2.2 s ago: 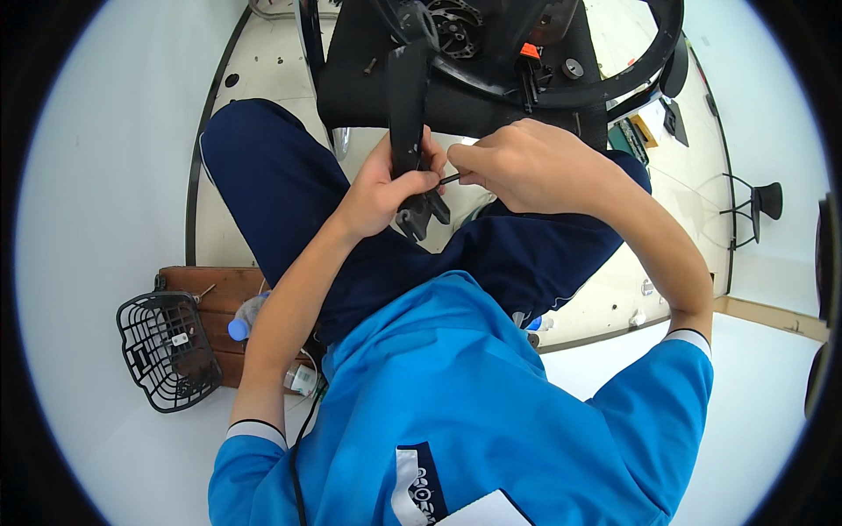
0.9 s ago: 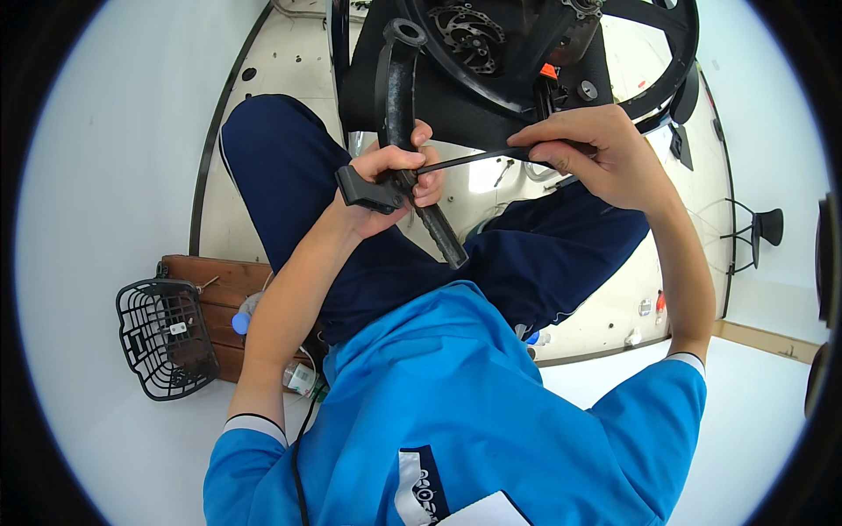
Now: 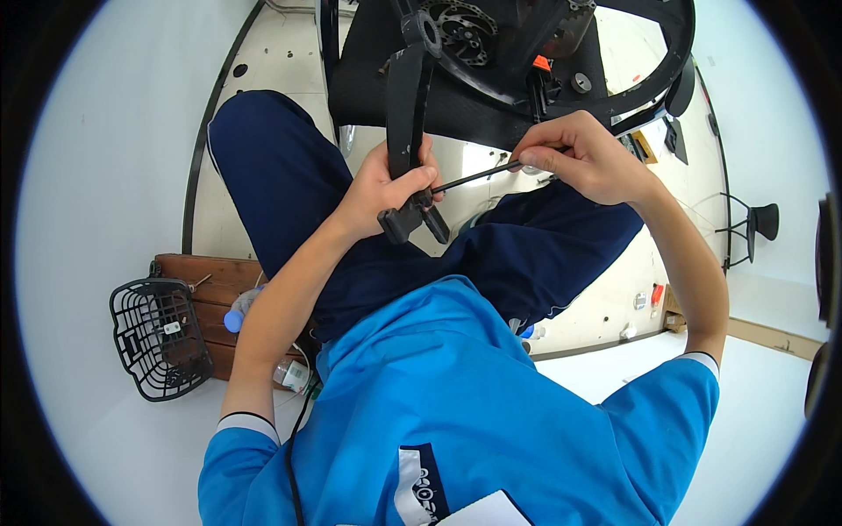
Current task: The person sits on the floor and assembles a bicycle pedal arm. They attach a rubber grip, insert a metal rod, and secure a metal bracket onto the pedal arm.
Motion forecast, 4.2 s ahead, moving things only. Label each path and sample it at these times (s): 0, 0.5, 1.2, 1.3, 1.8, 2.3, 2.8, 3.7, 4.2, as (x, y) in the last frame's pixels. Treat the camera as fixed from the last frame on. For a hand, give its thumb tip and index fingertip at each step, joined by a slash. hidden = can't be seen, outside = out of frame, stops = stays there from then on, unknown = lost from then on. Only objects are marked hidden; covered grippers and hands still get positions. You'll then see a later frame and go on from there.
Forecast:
black pedal arm with ribbed grip and bracket: (408, 168) (405, 165) (403, 170) (406, 171) (407, 162) (418, 157) (407, 155) (415, 161) (413, 148)
long black hex key: (493, 171) (492, 152) (486, 154) (489, 155) (493, 139) (504, 149) (497, 165) (500, 168) (486, 179)
left hand: (434, 171)/(428, 162) (436, 161)/(427, 151) (426, 162)/(422, 156) (428, 162)/(423, 156) (426, 150)/(427, 146) (419, 132)/(439, 143) (399, 109)/(422, 148) (399, 103)/(458, 128) (355, 88)/(438, 100)
right hand: (524, 155)/(515, 162) (555, 150)/(534, 131) (565, 136)/(542, 133) (564, 127)/(540, 135) (559, 98)/(536, 120) (571, 110)/(531, 126) (553, 128)/(521, 158) (556, 166)/(548, 172) (522, 188)/(529, 212)

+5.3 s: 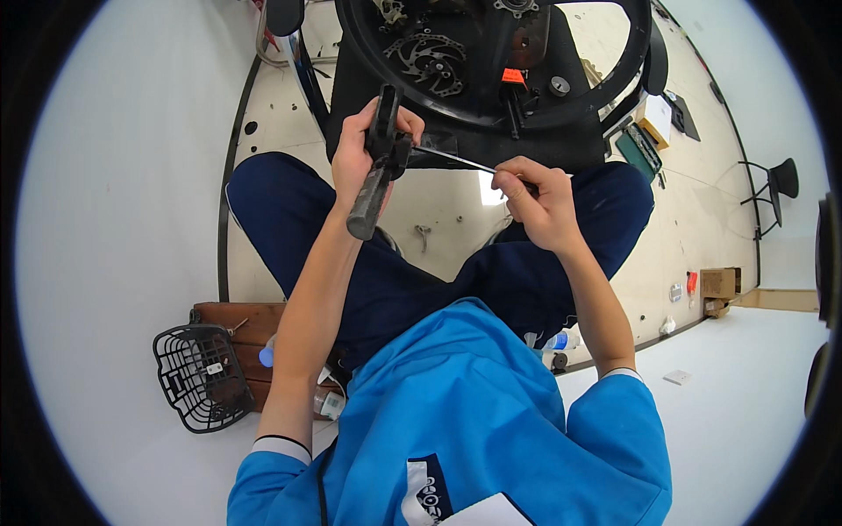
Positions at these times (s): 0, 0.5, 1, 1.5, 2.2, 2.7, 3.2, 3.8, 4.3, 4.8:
black pedal arm with ribbed grip and bracket: (385, 151) (402, 141) (405, 149) (413, 154) (394, 131) (381, 128) (382, 135) (382, 126) (384, 120) (380, 128)
long black hex key: (467, 162) (483, 152) (489, 166) (491, 166) (471, 131) (446, 136) (458, 143) (463, 153) (469, 148) (458, 162)
left hand: (371, 104)/(400, 133) (377, 80)/(418, 115) (386, 109)/(391, 151) (389, 115)/(377, 151) (364, 84)/(373, 124) (346, 85)/(373, 101) (347, 95)/(370, 111) (348, 85)/(374, 94) (357, 79)/(383, 83) (353, 82)/(373, 80)
right hand: (498, 178)/(494, 183) (514, 169)/(505, 183) (510, 181)/(516, 170) (517, 179)/(511, 185) (509, 158)/(509, 134) (491, 173)/(473, 140) (504, 146)/(473, 148) (489, 171)/(493, 153) (488, 174)/(528, 165) (476, 192)/(511, 200)

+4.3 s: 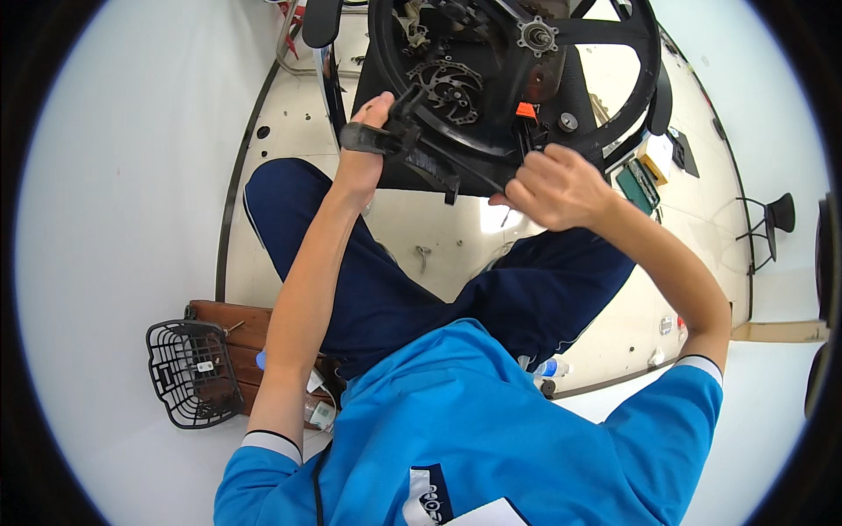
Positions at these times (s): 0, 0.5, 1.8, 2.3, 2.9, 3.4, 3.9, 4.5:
black pedal arm with ribbed grip and bracket: (403, 142) (399, 149) (407, 136) (435, 150) (478, 148) (492, 150) (489, 141) (467, 142)
long black hex key: (480, 176) (470, 189) (485, 166) (496, 178) (515, 181) hidden hidden (504, 169)
left hand: (381, 99)/(405, 106) (377, 102)/(395, 102) (385, 94)/(395, 117) (405, 123)/(426, 123) (464, 149)/(465, 151) (482, 132)/(476, 127) (470, 126)/(481, 123) (465, 110)/(453, 123)
right hand: (496, 203)/(534, 197) (485, 218)/(517, 228) (521, 167)/(532, 209) (532, 183)/(541, 218) (536, 197)/(540, 223) (536, 188)/(524, 205) (527, 181)/(525, 211) (520, 179)/(522, 214)

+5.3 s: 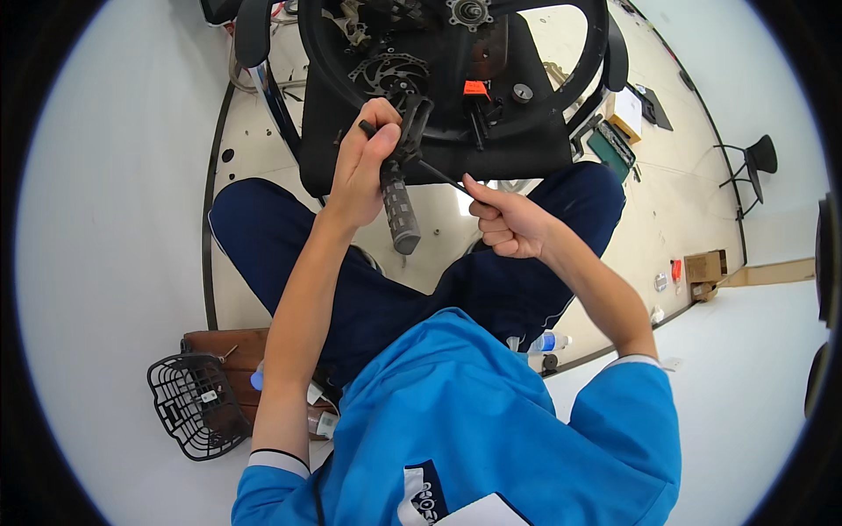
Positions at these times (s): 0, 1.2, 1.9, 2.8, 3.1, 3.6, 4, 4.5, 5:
black pedal arm with ribbed grip and bracket: (399, 155) (354, 150) (350, 160) (354, 167) (374, 184) (372, 184) (392, 197) (348, 233) (433, 152)
long black hex key: (454, 183) (416, 173) (416, 163) (439, 142) (464, 145) (468, 149) (489, 167) (508, 169) hidden
left hand: (396, 126)/(395, 140) (324, 90)/(380, 105) (310, 112)/(354, 121) (290, 139)/(332, 135) (313, 170)/(348, 155) (326, 156)/(354, 155) (334, 167)/(377, 155) (279, 216)/(316, 195) (405, 145)/(400, 107)
right hand: (470, 174)/(504, 209) (448, 277)/(447, 227) (580, 240)/(496, 225) (552, 116)/(518, 155) (552, 100)/(530, 142) (582, 102)/(552, 152) (636, 131)/(584, 179) (600, 136)/(587, 196) (431, 163)/(433, 137)

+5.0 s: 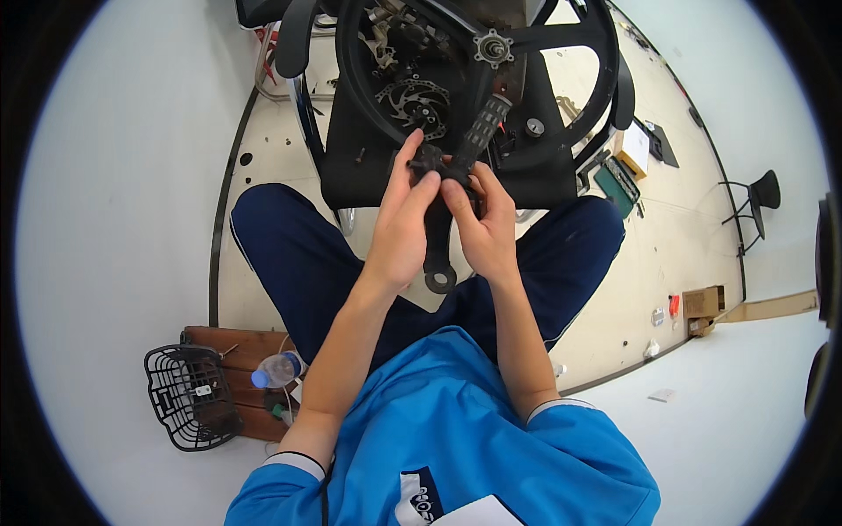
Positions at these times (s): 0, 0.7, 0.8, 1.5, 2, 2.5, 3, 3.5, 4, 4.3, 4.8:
black pedal arm with ribbed grip and bracket: (450, 178) (443, 204) (447, 207) (456, 217) (451, 237) (432, 242) (436, 277) (436, 274) (435, 275) (425, 280) (432, 255)
long black hex key: hidden hidden hidden hidden hidden (474, 222) (493, 219) (499, 221) (496, 221) (488, 224) (553, 100)
left hand: (427, 169)/(424, 134) (419, 199)/(430, 166) (417, 203)/(427, 175) (425, 215)/(423, 195) (417, 235)/(425, 213) (411, 205)/(418, 224) (420, 247)/(418, 264) (421, 250)/(418, 268) (422, 257)/(420, 272) (411, 267)/(410, 270) (426, 241)/(422, 242)
right hand: (448, 187)/(450, 164) (444, 176)/(429, 185) (443, 176)/(429, 188) (445, 187)/(439, 203) (444, 208)/(433, 222) (444, 237)/(447, 198) (439, 275)/(452, 254) (431, 283)/(454, 262) (428, 284)/(449, 265) (454, 263)/(473, 254) (535, 103)/(536, 104)

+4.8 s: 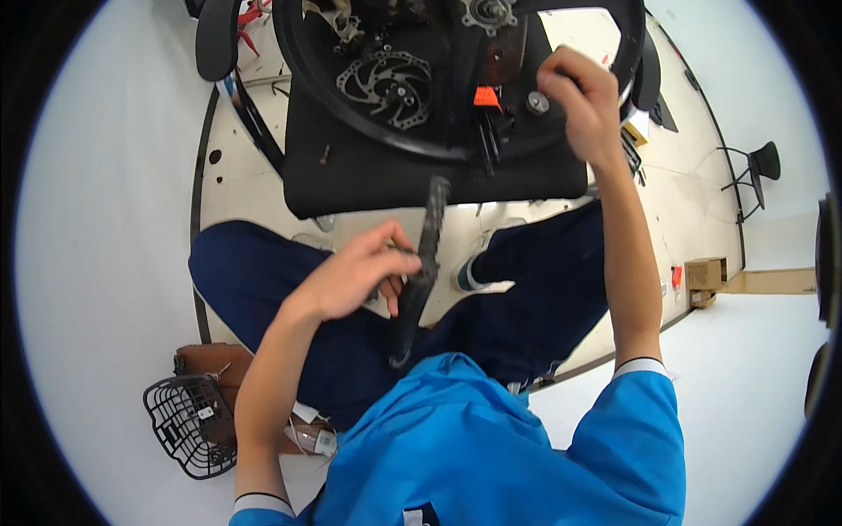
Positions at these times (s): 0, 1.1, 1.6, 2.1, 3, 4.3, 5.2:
black pedal arm with ribbed grip and bracket: (422, 276) (451, 271) (454, 275) (458, 252) (468, 272) (468, 289) (442, 284)
long black hex key: (568, 76) hidden (547, 83) (536, 86) stops
silver metal cylinder cap: (537, 103) hidden hidden (558, 125) (504, 257) (516, 279) (469, 286)
left hand: (414, 261)/(410, 259) (455, 277)/(441, 272) (458, 282)/(442, 273) (461, 228)/(454, 239) (481, 249)/(466, 250) (487, 268)/(463, 259) (449, 277)/(434, 270)
right hand: (546, 80)/(546, 81) (535, 104)/(527, 94) (533, 111)/(534, 102) (546, 145)/(544, 107) (499, 279)/(489, 241) (508, 303)/(500, 264) (450, 304)/(453, 270)

